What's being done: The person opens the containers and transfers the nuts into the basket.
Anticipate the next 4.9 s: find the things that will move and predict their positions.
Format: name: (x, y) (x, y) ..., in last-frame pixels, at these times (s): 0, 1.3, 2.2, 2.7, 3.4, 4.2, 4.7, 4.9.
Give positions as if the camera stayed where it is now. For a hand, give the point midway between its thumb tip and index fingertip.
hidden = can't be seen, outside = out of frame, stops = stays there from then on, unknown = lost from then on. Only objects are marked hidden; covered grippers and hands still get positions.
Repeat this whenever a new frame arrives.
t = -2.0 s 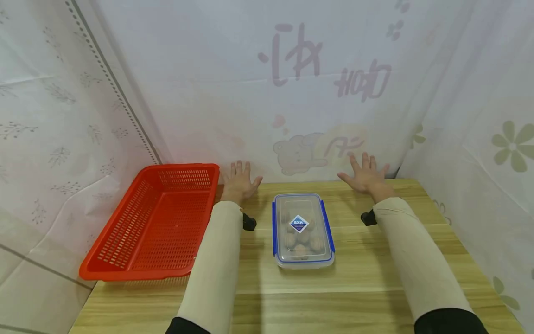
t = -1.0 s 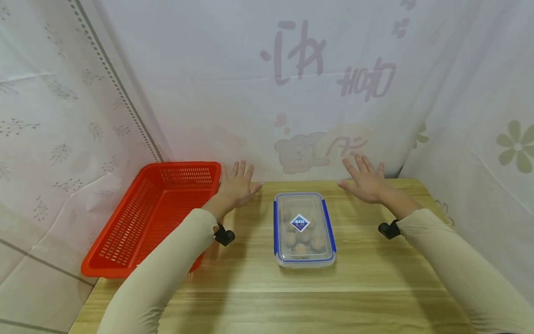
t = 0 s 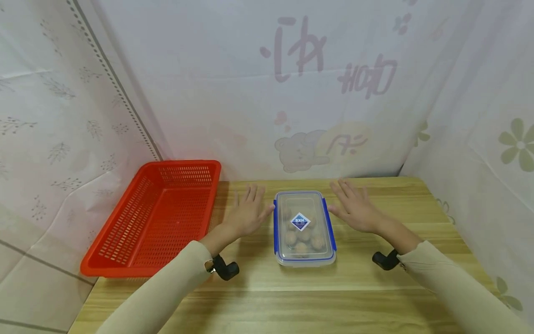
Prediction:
left hand: (262, 197) (272, 206) unknown
right hand: (325, 195) (323, 208) (322, 210) (322, 209) (324, 215) (323, 208) (317, 209) (317, 209)

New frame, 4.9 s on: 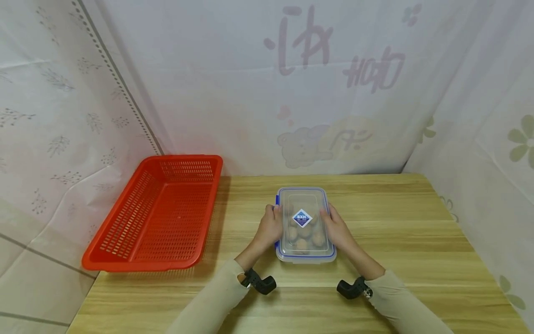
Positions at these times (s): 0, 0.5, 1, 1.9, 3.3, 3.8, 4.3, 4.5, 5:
clear lid with blue seal: (305, 222) (305, 222) (305, 222) (305, 222) (304, 222) (304, 223) (304, 220) (305, 217) (308, 201)
left hand: (272, 209) (270, 211) (270, 211) (270, 212) (274, 220) (274, 222) (274, 220) (274, 214) (271, 198)
right hand: (320, 205) (320, 205) (320, 206) (319, 205) (322, 220) (321, 221) (322, 217) (323, 213) (331, 196)

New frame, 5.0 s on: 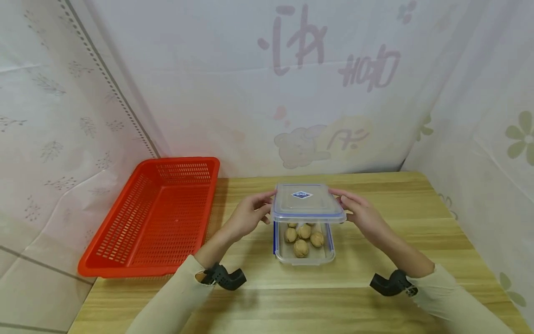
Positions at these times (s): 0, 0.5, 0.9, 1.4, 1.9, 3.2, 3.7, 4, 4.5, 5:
clear lid with blue seal: (306, 201) (304, 187) (306, 200) (331, 203) (360, 210) (382, 229) (382, 234) stops
left hand: (268, 199) (268, 191) (271, 191) (295, 196) (325, 204) unknown
right hand: (329, 196) (328, 192) (330, 190) (352, 193) (381, 200) (404, 223) (403, 227) (403, 229) (402, 230) (404, 220)

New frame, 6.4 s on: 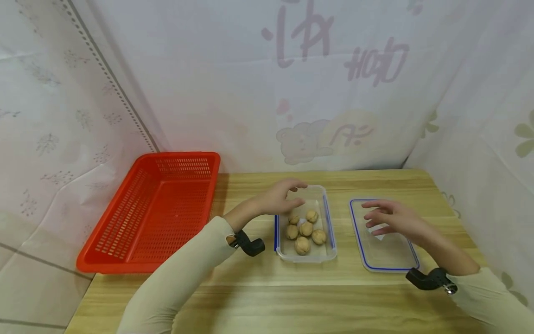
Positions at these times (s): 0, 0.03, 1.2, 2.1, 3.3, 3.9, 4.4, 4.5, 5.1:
walnut: (311, 216) (311, 216) (311, 216) (311, 216) (312, 216) (312, 205) (301, 179) (296, 174) (257, 155)
left hand: (300, 194) (299, 194) (301, 197) (313, 207) (310, 217) (310, 206) (300, 179) (295, 174) (253, 153)
right hand: (361, 210) (359, 211) (324, 221) stops

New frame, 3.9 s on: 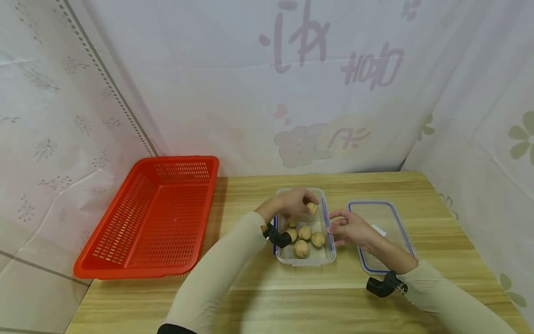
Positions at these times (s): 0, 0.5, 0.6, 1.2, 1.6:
walnut: (310, 208) (300, 182) (295, 177) (256, 158) (225, 155)
left hand: (308, 208) (298, 182) (293, 176) (252, 156) (223, 154)

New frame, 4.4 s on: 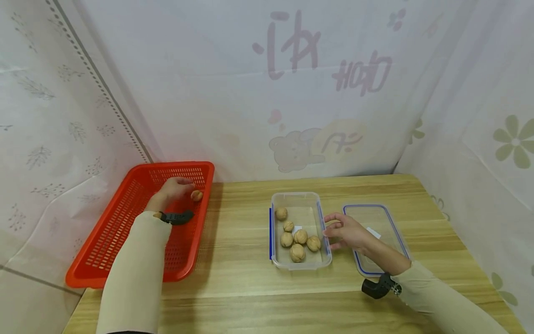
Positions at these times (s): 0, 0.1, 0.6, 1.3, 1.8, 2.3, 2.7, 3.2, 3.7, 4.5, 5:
left hand: (185, 184) (185, 182) (188, 175) (203, 175) (219, 179) (241, 187) (260, 196) (283, 207) (302, 220) (312, 237) (311, 244)

